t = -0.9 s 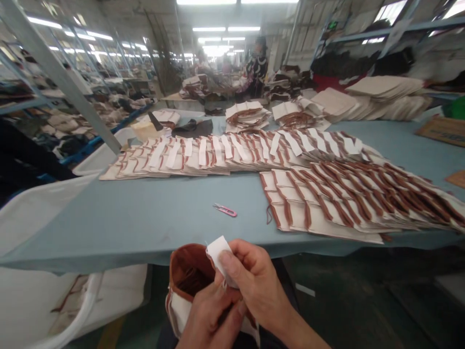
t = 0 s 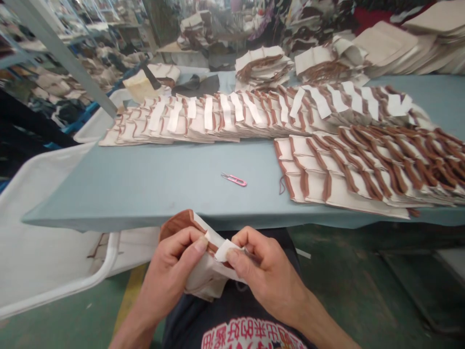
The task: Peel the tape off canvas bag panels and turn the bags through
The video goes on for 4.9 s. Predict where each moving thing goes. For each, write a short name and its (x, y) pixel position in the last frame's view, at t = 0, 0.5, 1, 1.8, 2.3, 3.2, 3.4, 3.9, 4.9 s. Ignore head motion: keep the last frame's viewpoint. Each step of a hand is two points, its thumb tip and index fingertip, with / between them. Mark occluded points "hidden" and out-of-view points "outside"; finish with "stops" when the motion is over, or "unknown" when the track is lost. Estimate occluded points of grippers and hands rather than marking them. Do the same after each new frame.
cream canvas bag with brown lining: (200, 257) (204, 250) (195, 252) (194, 248) (195, 247) (197, 246) (197, 247) (205, 253) (201, 264)
white tape strip: (228, 252) (233, 256) (227, 263) (226, 256) (223, 256) (226, 261) (226, 265) (227, 265) (225, 325)
left hand: (208, 239)/(206, 261) (218, 237)/(218, 263) (210, 240)/(210, 270) (211, 241)/(207, 270) (209, 241)/(203, 268) (216, 253)/(222, 262) (214, 255)/(223, 262) (212, 249)/(215, 259) (201, 269)/(223, 282)
right hand: (226, 249)/(233, 262) (221, 254)/(229, 269) (217, 257)/(226, 272) (216, 250)/(226, 265) (215, 248)/(225, 261) (221, 250)/(231, 263) (221, 247)/(230, 265) (217, 236)/(226, 259) (193, 299)/(216, 264)

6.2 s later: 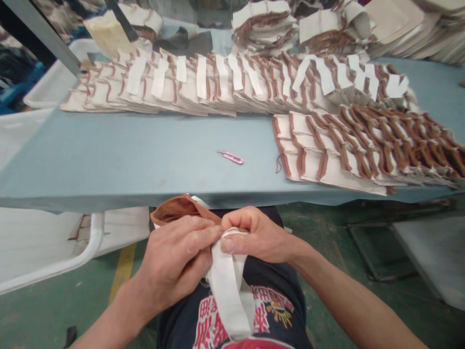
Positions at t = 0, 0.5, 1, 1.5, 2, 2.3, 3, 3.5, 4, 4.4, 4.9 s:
cream canvas bag with brown lining: (207, 240) (214, 240) (219, 235) (224, 236) (226, 250) (222, 250) (217, 257) (223, 263) (229, 266) (231, 262) (227, 260)
white tape strip: (229, 286) (237, 286) (236, 292) (238, 286) (236, 300) (230, 297) (227, 309) (234, 304) (240, 308) (247, 312) (243, 308)
left hand: (208, 239)/(225, 239) (210, 243)/(230, 235) (222, 228)/(201, 259) (232, 239)/(218, 253) (218, 246)/(207, 264) (219, 243)/(201, 261) (221, 254)/(193, 273) (215, 259)/(213, 274) (220, 258)/(213, 279) (228, 262)/(225, 279) (228, 260)/(215, 270)
right hand: (215, 258)/(231, 248) (228, 229)/(234, 246) (238, 243)/(237, 255) (233, 235)/(232, 244) (236, 236)/(245, 259) (226, 243)/(245, 257) (216, 258)/(234, 269) (248, 264)/(233, 269) (241, 263)/(248, 275) (239, 268)/(256, 283) (237, 265)/(249, 280)

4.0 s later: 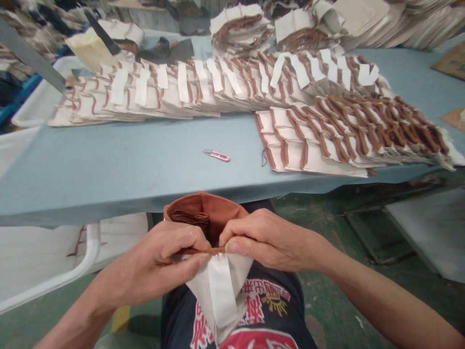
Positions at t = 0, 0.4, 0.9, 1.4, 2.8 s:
cream canvas bag with brown lining: (213, 254) (214, 250) (210, 248) (220, 237) (229, 231)
white tape strip: (222, 290) (228, 292) (224, 289) (256, 233) hidden
left hand: (204, 248)/(197, 268) (211, 250)/(209, 265) (212, 249)/(200, 260) (197, 231)/(190, 230) (192, 190)/(198, 224)
right hand: (223, 250)/(231, 261) (221, 254)/(239, 267) (215, 250)/(232, 265) (245, 197)/(244, 209) (261, 189)/(268, 207)

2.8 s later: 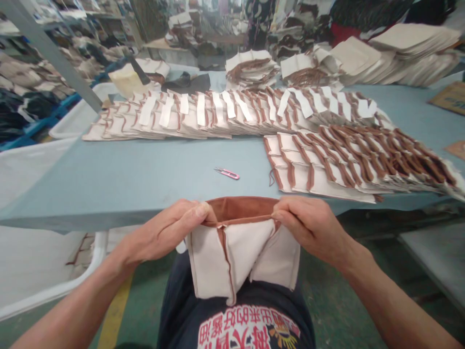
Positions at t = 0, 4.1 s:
left hand: (212, 206)/(212, 239) (211, 195)/(201, 213)
right hand: (272, 209)/(278, 227) (248, 207)/(250, 213)

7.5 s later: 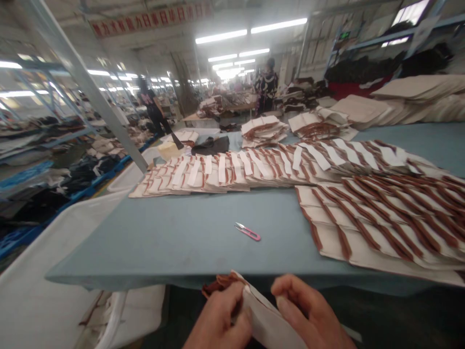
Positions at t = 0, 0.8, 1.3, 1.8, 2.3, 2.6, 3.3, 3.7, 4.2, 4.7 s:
cream canvas bag with brown trim and cord: (254, 312) (242, 326) outside outside outside outside outside (257, 348) outside outside
left hand: (256, 308)/(251, 319) (245, 344)/outside outside (246, 340)/outside (246, 335)/outside (246, 330)/outside (250, 326)/outside (250, 320)/outside (251, 332)/outside (252, 325)/(248, 347)
right hand: (273, 296)/(274, 306) outside/(252, 343) outside outside/(258, 347) outside/(255, 344) (259, 340)/(254, 341) (262, 327)/(257, 331) (260, 320)/(260, 328) (256, 326)/(259, 340) (253, 321)/(260, 334)

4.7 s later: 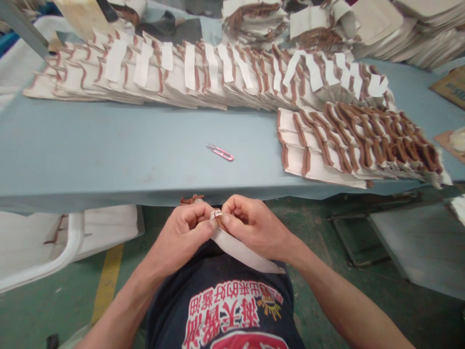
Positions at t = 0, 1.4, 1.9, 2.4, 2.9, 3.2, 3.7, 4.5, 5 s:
cream canvas bag with brown trim and cord: (227, 239) (223, 236) (220, 243) (207, 235) (210, 258) (210, 261) (214, 256) (214, 240) (187, 215)
left hand: (218, 219)/(213, 233) (217, 223)/(223, 237) (226, 235)/(224, 244) (211, 232)/(201, 257) (183, 242)/(188, 257) (190, 254)/(188, 273) (197, 249)/(205, 264) (203, 234)/(199, 262) (186, 216)/(189, 233)
right hand: (219, 216)/(225, 224) (229, 219)/(232, 226) (230, 231)/(233, 238) (215, 240)/(215, 240) (211, 249)/(202, 227) (198, 249)/(194, 255) (209, 240)/(221, 256) (203, 219)/(203, 225) (193, 226)/(201, 220)

